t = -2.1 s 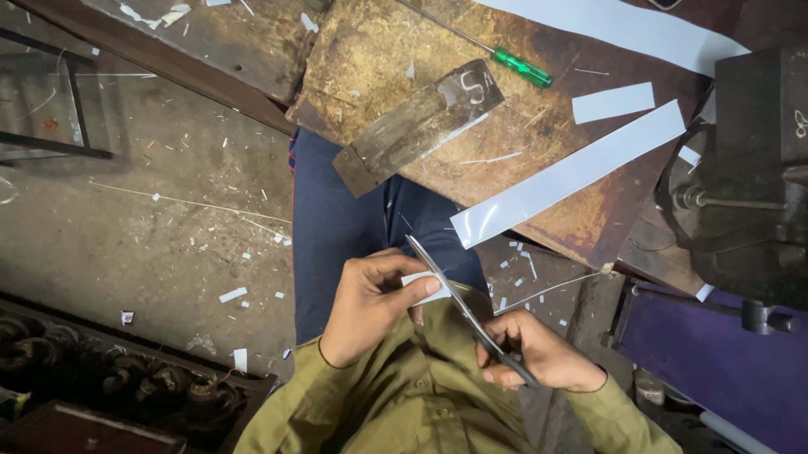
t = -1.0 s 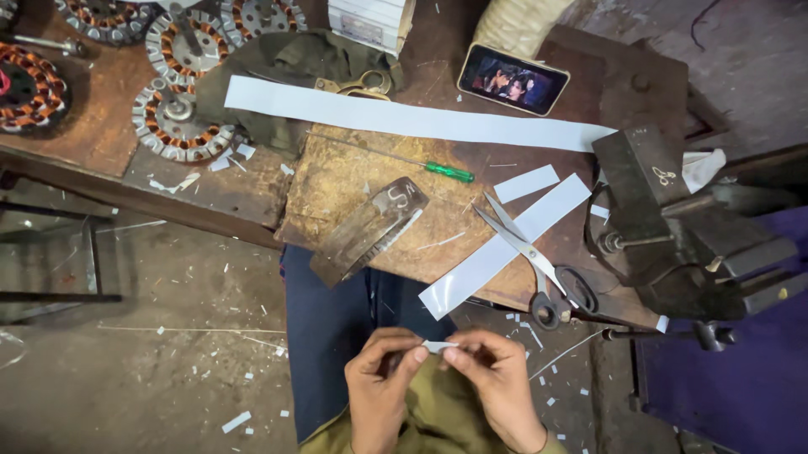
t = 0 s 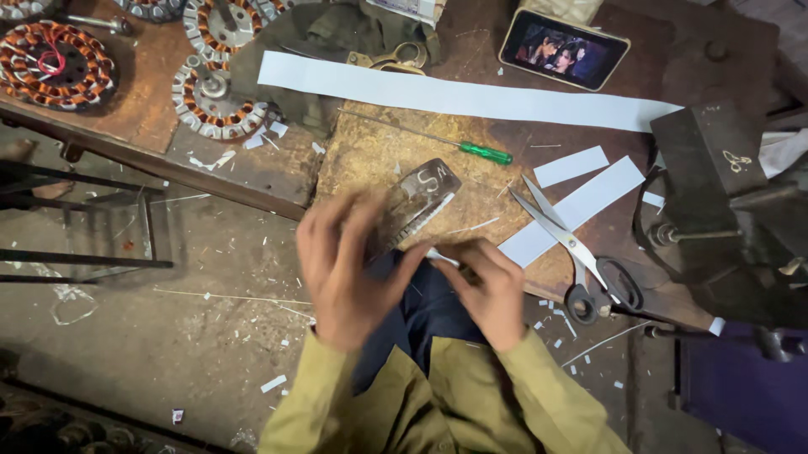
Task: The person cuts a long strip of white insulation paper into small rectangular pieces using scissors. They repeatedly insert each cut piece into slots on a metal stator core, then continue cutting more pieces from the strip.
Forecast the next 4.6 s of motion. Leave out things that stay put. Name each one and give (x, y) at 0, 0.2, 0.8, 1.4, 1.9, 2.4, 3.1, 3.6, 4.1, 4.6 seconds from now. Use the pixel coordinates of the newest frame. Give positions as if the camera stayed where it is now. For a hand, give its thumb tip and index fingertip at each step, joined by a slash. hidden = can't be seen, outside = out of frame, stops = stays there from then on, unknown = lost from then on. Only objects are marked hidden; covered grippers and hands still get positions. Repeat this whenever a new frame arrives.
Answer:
large black-handled scissors: (574, 247) (574, 247) (574, 247) (574, 247) (574, 247) (574, 247) (578, 311) (519, 390) (498, 369) (501, 368)
metal stator core: (407, 208) (407, 199) (397, 201) (403, 203) (411, 205) (423, 219) (416, 220) stops
medium-length white paper strip: (562, 217) (562, 217) (562, 217) (562, 217) (562, 217) (562, 217) (558, 238) (551, 255) (544, 260) (555, 250)
small white paper piece: (441, 257) (438, 255) (429, 248) (421, 241) hidden hidden hidden hidden hidden hidden
left hand: (409, 250)/(371, 212) (426, 217)/(397, 163) (407, 217)/(366, 178) (411, 220)/(371, 177) (415, 221)/(383, 176) (437, 233)/(414, 180) (473, 299)/(478, 297) (465, 312)/(474, 316) (461, 319)/(467, 324) (461, 322)/(470, 325)
right hand: (438, 264)/(448, 251) (428, 251)/(433, 239) (420, 246)/(427, 237) (422, 249)/(432, 236) (429, 245)/(438, 240) (553, 288)/(567, 281) (577, 367)/(607, 338) outside/(520, 418) (498, 428)/(507, 413) (503, 424)/(512, 417)

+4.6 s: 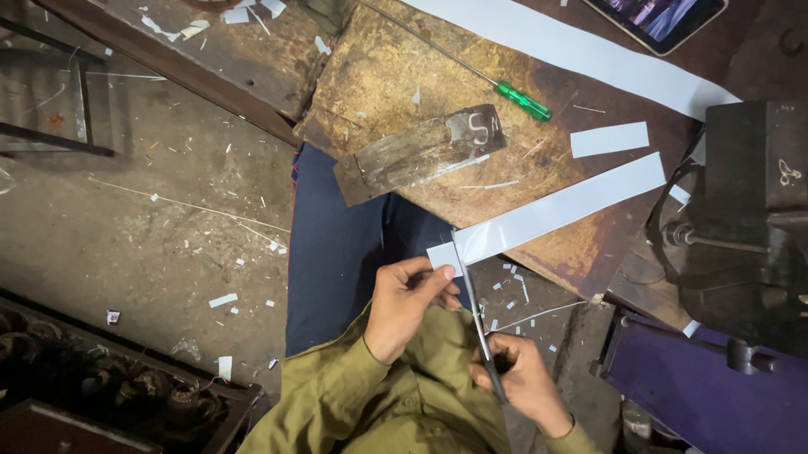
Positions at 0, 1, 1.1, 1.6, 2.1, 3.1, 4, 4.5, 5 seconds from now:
large black-handled scissors: (477, 320) (538, 261) (542, 258) (514, 269) (475, 336) (469, 339) (486, 334) (591, 212) (591, 212)
small white paper piece: (444, 259) (472, 305) (475, 305) (451, 285) (435, 278) (429, 281) (414, 268) (448, 283) (460, 285)
left hand: (448, 271)/(455, 275) (476, 312)/(472, 284) (479, 312)/(477, 287) (459, 291)/(461, 275) (442, 281)/(444, 276) (438, 284)/(440, 278) (423, 272)/(428, 260) (441, 288)/(434, 279) (444, 289)/(440, 277)
right hand: (468, 372)/(477, 366) (490, 313)/(503, 292) (490, 313)/(505, 291) (476, 339)/(484, 311) (512, 413)/(467, 386) (483, 414)/(466, 374) (493, 409)/(473, 344) (547, 275)/(550, 267) (484, 292)/(487, 288)

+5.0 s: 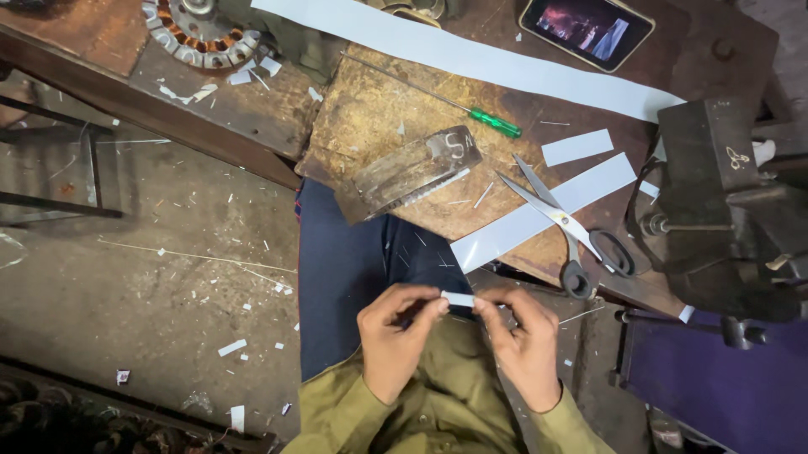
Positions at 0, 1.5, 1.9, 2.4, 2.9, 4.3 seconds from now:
metal stator core: (409, 174) (409, 174) (409, 174) (409, 174) (404, 158) (389, 170)
small white paper piece: (457, 299) (443, 288) (447, 276) (450, 282) (400, 213) (406, 210)
left hand: (442, 303)/(438, 293) (453, 293)/(445, 279) (431, 278)/(431, 270) (431, 276)/(435, 273) (417, 174)/(386, 122) (391, 195)/(348, 157)
right hand: (480, 303)/(482, 300) (452, 292)/(455, 284) (465, 282)/(462, 274) (448, 290)/(453, 266) (407, 225)/(414, 213) (415, 221)/(421, 211)

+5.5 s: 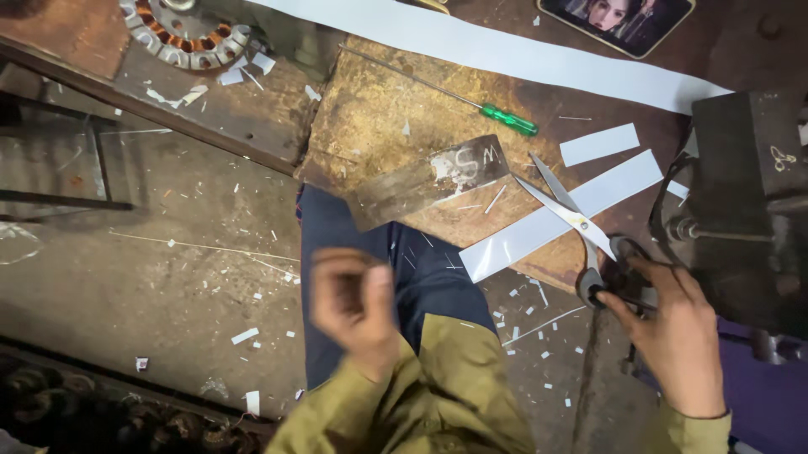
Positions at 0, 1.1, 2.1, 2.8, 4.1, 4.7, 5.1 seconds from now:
large black-handled scissors: (591, 232) (502, 345) (545, 317) (496, 341) (588, 258) (605, 250) (605, 250)
medium-length white paper strip: (561, 216) (567, 244) (580, 220) stops
small white paper piece: hidden hidden (452, 289) (457, 286) (460, 291) (476, 293) (468, 298)
left hand: (382, 262)/(366, 262) (473, 293)/(478, 306) (460, 295)/(452, 299) (470, 304)/(474, 303) (473, 303)/(454, 313) (472, 311)/(461, 308) (455, 296)/(457, 289)
right hand: (603, 293)/(637, 256) (492, 403)/(494, 381) (524, 383)/(517, 352) (492, 407)/(490, 375) (573, 323)/(624, 309) (496, 310)/(506, 292) (484, 296)/(485, 297)

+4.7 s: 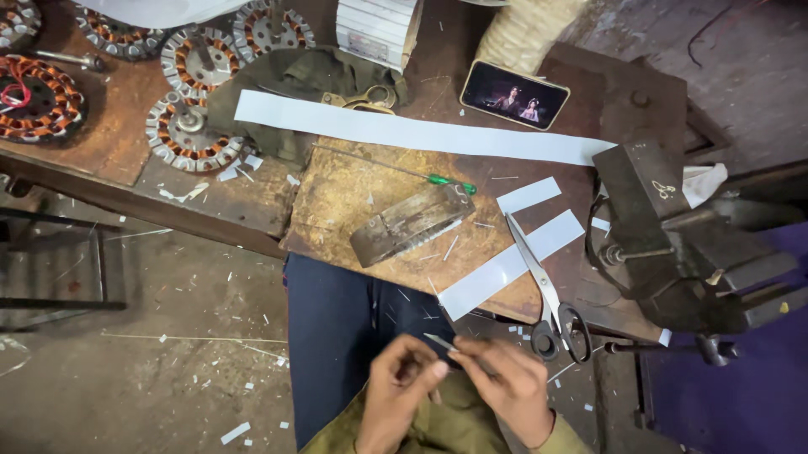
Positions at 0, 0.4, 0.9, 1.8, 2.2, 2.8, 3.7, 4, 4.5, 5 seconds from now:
large black-handled scissors: (545, 288) (545, 288) (545, 288) (545, 288) (545, 288) (545, 288) (545, 288) (545, 288) (545, 288) (547, 318)
metal stator core: (412, 223) (412, 223) (412, 223) (363, 232) (379, 232) (394, 235) (383, 240) (385, 251) (407, 253) (407, 253)
small white paper piece: (439, 342) (438, 351) (472, 342) (391, 274) (398, 276) (407, 279) hidden hidden hidden hidden
left hand: (441, 361)/(431, 360) (423, 348)/(424, 341) (459, 335)/(458, 329) (353, 225)/(323, 197) (390, 242)/(349, 213) (402, 246)/(366, 213) (388, 257)/(360, 220) (387, 273)/(368, 228) (397, 302)/(359, 271) (458, 330)/(466, 335)
right hand: (458, 355)/(463, 337) (454, 350)/(456, 351) (468, 352)/(472, 326) (400, 282)/(403, 273) (401, 281)/(406, 273) (406, 289)/(417, 274) (403, 286)/(418, 283) (399, 289)/(417, 283) (510, 307)/(525, 299) (552, 377)/(581, 357)

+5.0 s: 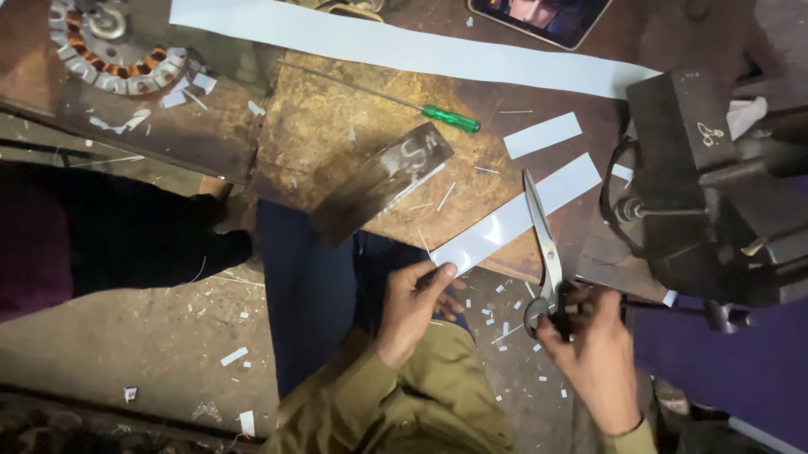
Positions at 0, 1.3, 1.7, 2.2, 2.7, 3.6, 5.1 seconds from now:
large black-handled scissors: (550, 259) (480, 321) (551, 217) (553, 234) stops
metal stator core: (383, 183) (383, 183) (383, 183) (383, 183) (383, 183) (337, 182) (374, 193)
small white paper piece: hidden (444, 259) (422, 277) (431, 306) (433, 310) hidden hidden
left hand: (450, 269)/(458, 273) (448, 268)/(453, 278) (429, 289)/(426, 307) (412, 311)/(406, 297) (431, 303)/(431, 303) (341, 201)/(295, 166) (338, 199)/(336, 201)
right hand: (547, 320)/(582, 301) (478, 371)/(489, 369) (559, 287)/(569, 253) (453, 306)/(450, 297) (442, 322)/(445, 300) (385, 230)/(397, 225) (409, 230)/(423, 230)

